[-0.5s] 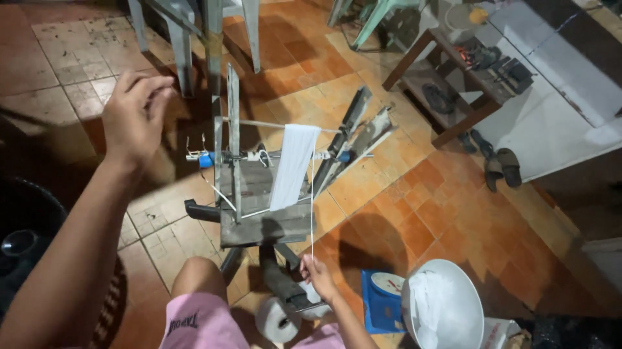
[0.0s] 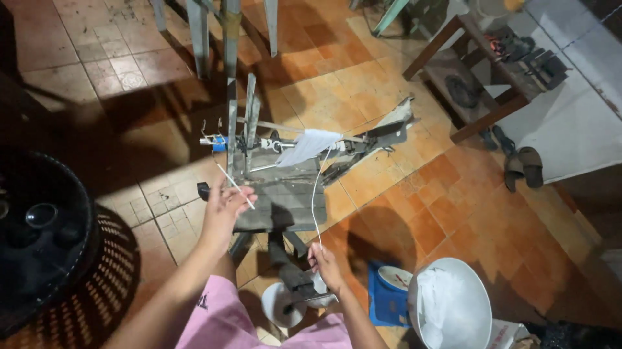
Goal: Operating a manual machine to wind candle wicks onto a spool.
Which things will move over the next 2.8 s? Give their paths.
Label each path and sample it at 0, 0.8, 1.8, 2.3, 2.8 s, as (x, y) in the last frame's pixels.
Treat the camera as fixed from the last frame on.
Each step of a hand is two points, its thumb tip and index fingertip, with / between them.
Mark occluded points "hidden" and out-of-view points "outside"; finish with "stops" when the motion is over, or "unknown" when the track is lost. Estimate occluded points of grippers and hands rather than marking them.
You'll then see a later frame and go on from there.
white candle wick strand: (314, 204) (342, 219) (328, 239) (322, 216) (321, 214)
left hand: (242, 191)/(226, 171) (173, 105)/(171, 92) (156, 65)/(150, 56) (189, 187)/(194, 194) (178, 141)/(174, 153)

